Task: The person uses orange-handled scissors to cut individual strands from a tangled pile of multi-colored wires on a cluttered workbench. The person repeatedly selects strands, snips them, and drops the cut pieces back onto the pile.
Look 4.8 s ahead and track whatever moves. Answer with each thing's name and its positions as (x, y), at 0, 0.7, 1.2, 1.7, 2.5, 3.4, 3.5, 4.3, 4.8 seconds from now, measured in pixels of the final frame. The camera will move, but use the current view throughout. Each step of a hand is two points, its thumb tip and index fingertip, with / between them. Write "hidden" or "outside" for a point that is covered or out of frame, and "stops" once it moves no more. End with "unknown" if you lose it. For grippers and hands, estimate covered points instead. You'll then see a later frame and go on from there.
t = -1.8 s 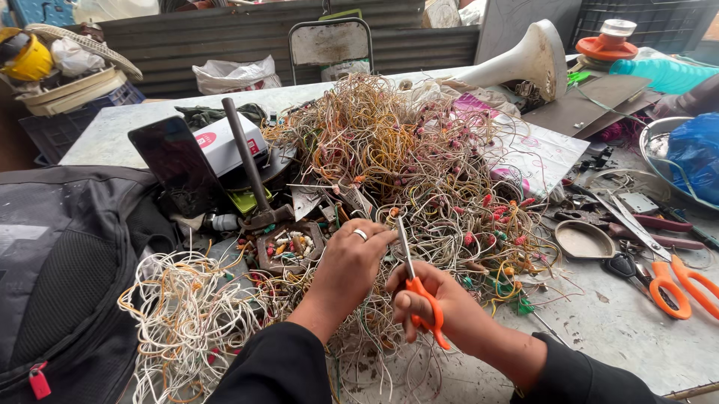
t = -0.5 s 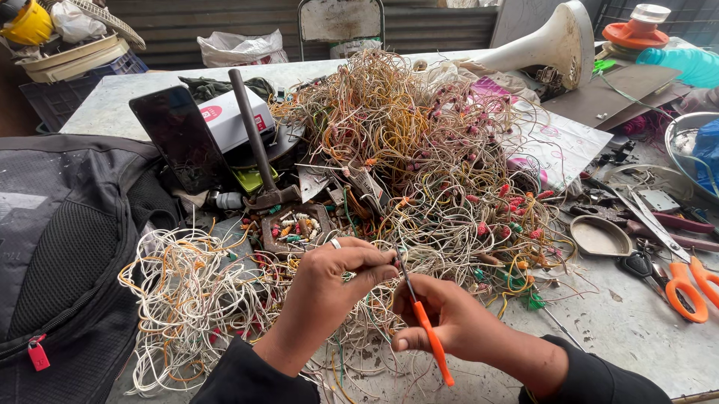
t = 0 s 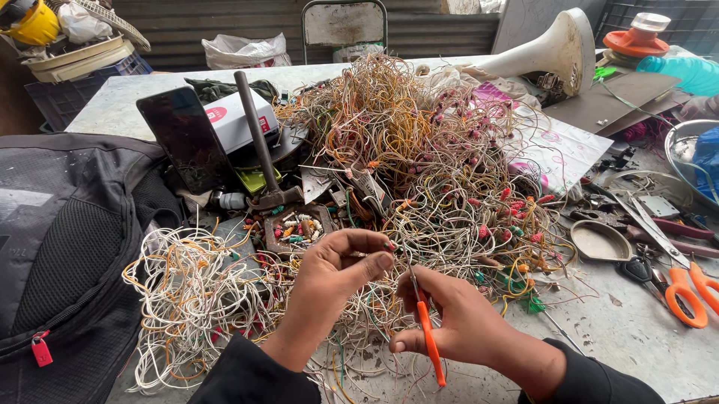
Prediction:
small orange-handled scissors: (424, 312) (423, 309) (424, 316) (420, 310) (424, 294) (425, 305) stops
wire piece with small red bulb: (391, 246) (404, 258) (394, 247) (398, 252) (379, 239) (404, 263) (404, 264) (403, 257) (403, 257)
left hand: (385, 259)/(386, 244) (396, 268)/(399, 261) (383, 255)/(387, 243) (389, 260)/(390, 250) (374, 250)/(379, 230) (402, 273)/(398, 261) (402, 274)/(399, 260) (397, 264)/(400, 254) (399, 264)/(403, 253)
right hand: (393, 351)/(405, 298) (393, 341)/(414, 299) (397, 352)/(411, 315) (389, 346)/(408, 296) (393, 330)/(423, 282) (392, 341)/(424, 291) (393, 342)/(420, 290) (405, 347)/(407, 315) (426, 341)/(419, 326)

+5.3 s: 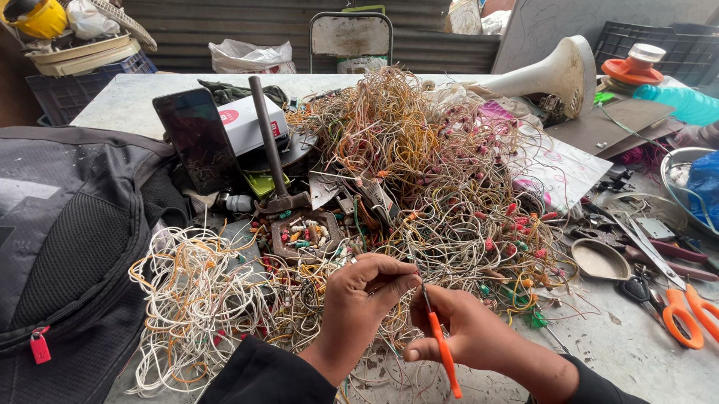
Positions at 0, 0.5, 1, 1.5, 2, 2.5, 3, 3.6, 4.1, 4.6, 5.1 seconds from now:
wire piece with small red bulb: (417, 274) (411, 267) (408, 266) (411, 272) (409, 266) (408, 262) (409, 262) (415, 261) (405, 262) (402, 258) (408, 264)
left hand: (414, 282)/(411, 273) (409, 276)/(407, 264) (404, 274)/(409, 262) (410, 288)/(408, 271) (408, 273)/(406, 260) (404, 268)/(406, 257) (405, 272)/(405, 251) (400, 268)/(409, 261) (407, 273)/(405, 258) (401, 269)/(403, 249) (410, 276)/(410, 257)
right hand: (408, 358)/(422, 326) (409, 343)/(418, 326) (450, 326)/(426, 336) (413, 347)/(410, 327) (416, 341)/(418, 330) (446, 329)/(422, 332) (404, 343)/(415, 311) (431, 352)/(421, 330) (403, 348)/(419, 317) (399, 348)/(419, 308) (397, 341)/(416, 300)

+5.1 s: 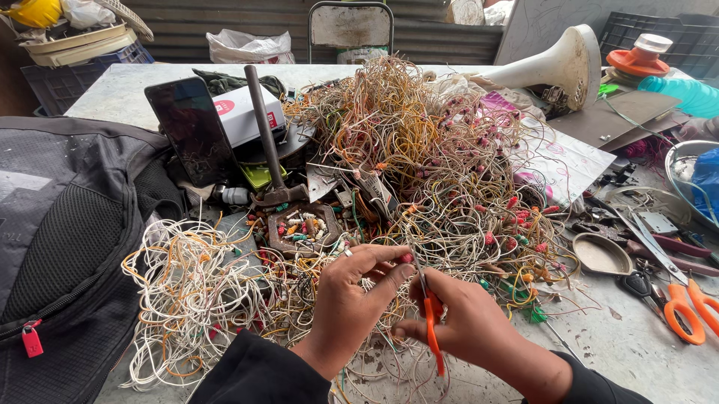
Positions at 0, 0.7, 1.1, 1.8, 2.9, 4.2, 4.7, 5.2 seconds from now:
small orange-handled scissors: (428, 306) (436, 306) (439, 309) (462, 285) (479, 264) (430, 300) stops
wire piece with small red bulb: (407, 258) (408, 253) (389, 240) (355, 218) hidden hidden hidden hidden
wire piece with small orange bulb: (412, 209) (412, 209) (412, 209) (412, 209) hidden (390, 250) (398, 246) (396, 252)
left hand: (410, 270)/(409, 251) (399, 262)/(405, 250) (375, 238)/(391, 239) (356, 226)/(360, 211) (364, 249)/(346, 259) (368, 253)/(383, 251) (380, 258)/(390, 251) (390, 253)/(391, 233)
right hand: (396, 336)/(415, 295) (416, 334)/(414, 317) (439, 344)/(419, 324) (427, 304)/(428, 268) (468, 262)/(447, 247) (406, 321)/(397, 291) stops

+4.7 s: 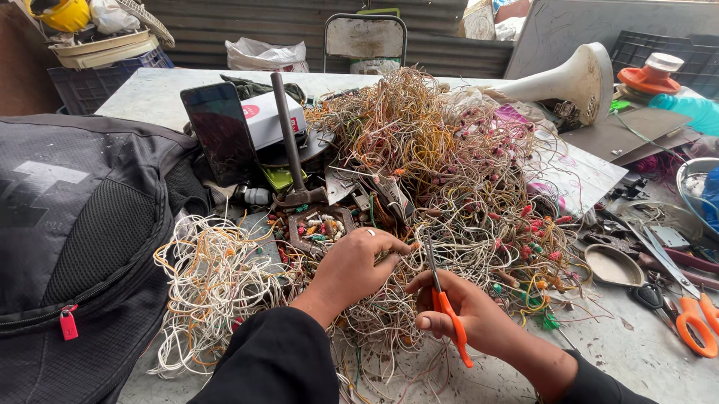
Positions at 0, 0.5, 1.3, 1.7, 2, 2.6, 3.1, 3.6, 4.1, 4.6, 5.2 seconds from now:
small orange-handled scissors: (442, 299) (442, 300) (444, 301) (437, 307) (439, 310) (440, 312) (449, 308) (446, 310) (468, 270) (465, 257) (462, 260)
wire piece with small orange bulb: (413, 246) (411, 252) (406, 261) (396, 244) (398, 233) (413, 250) (428, 259) (428, 262) hidden hidden hidden
left hand: (397, 256)/(406, 250) (406, 252)/(407, 233) (391, 263)/(397, 266) (396, 253)/(400, 216) (396, 237)/(400, 229) (406, 257)/(410, 244) (416, 269)/(421, 258) (418, 268)/(421, 260) (391, 243)/(392, 230) (401, 258)/(401, 242) (405, 253)/(398, 230)
right hand: (419, 320)/(409, 292) (418, 321)/(409, 292) (421, 325)/(411, 293) (414, 336)/(405, 300) (428, 338)/(406, 312) (459, 337)/(403, 320) (464, 328)/(410, 309) (441, 336)/(422, 325) (469, 269)/(436, 272) (465, 231)/(439, 259) (443, 264)/(440, 266)

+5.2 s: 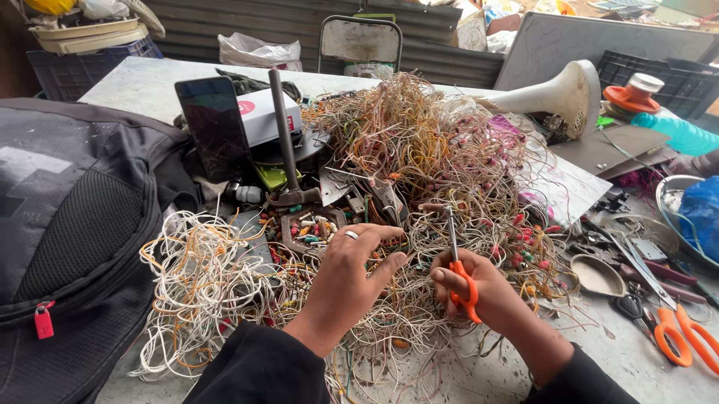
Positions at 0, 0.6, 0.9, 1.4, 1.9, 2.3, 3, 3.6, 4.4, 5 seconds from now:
small orange-handled scissors: (457, 267) (439, 307) (438, 326) (436, 316) (442, 318) (441, 317) (431, 315) (432, 317) (433, 317) (436, 307)
green-white wire strand with brown bulbs: hidden (401, 241) (385, 229) (409, 244) (404, 244) (408, 245) (417, 257) (421, 269) (432, 270) (427, 267)
left hand: (404, 258)/(397, 235) (392, 248)/(393, 238) (376, 234)/(378, 223) (402, 252)/(401, 239) (393, 251)/(393, 240) (395, 256)/(398, 239) (407, 275)/(412, 257) (412, 286)/(418, 270) (421, 287)/(427, 271) (414, 280)/(419, 266)
right hand: (439, 271)/(435, 273) (416, 334)/(417, 311) (429, 368)/(413, 340) (427, 348)/(412, 325) (431, 352)/(417, 325) (430, 349)/(417, 326) (405, 350)/(434, 311) (406, 352)/(429, 304) (399, 350)/(418, 299) (404, 326)/(428, 306)

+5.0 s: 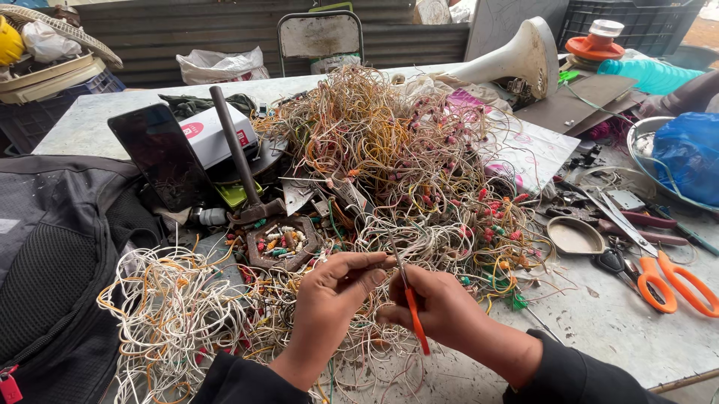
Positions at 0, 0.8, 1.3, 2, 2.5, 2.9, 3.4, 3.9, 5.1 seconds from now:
small orange-handled scissors: (410, 297) (406, 309) (411, 310) (411, 314) (403, 319) (408, 317) (404, 318) (415, 316) (431, 280)
green-white wire strand with brown bulbs: (391, 260) (366, 248) (383, 264) (383, 270) (381, 284) (386, 284) (392, 274) (375, 267) (378, 295)
left hand: (379, 276)/(383, 260) (353, 260)/(358, 242) (370, 273)/(377, 258) (383, 287)/(376, 263) (372, 291)/(370, 299) (367, 278)/(376, 304) (376, 282)/(368, 303) (375, 281)/(370, 302) (392, 302)/(387, 281)
right hand: (379, 322)/(403, 297) (389, 346)/(392, 320) (390, 348)/(398, 319) (383, 352)/(408, 318) (381, 355)/(402, 319) (388, 351)/(414, 307) (379, 357)/(406, 314) (415, 361)/(414, 341) (406, 307)/(411, 283)

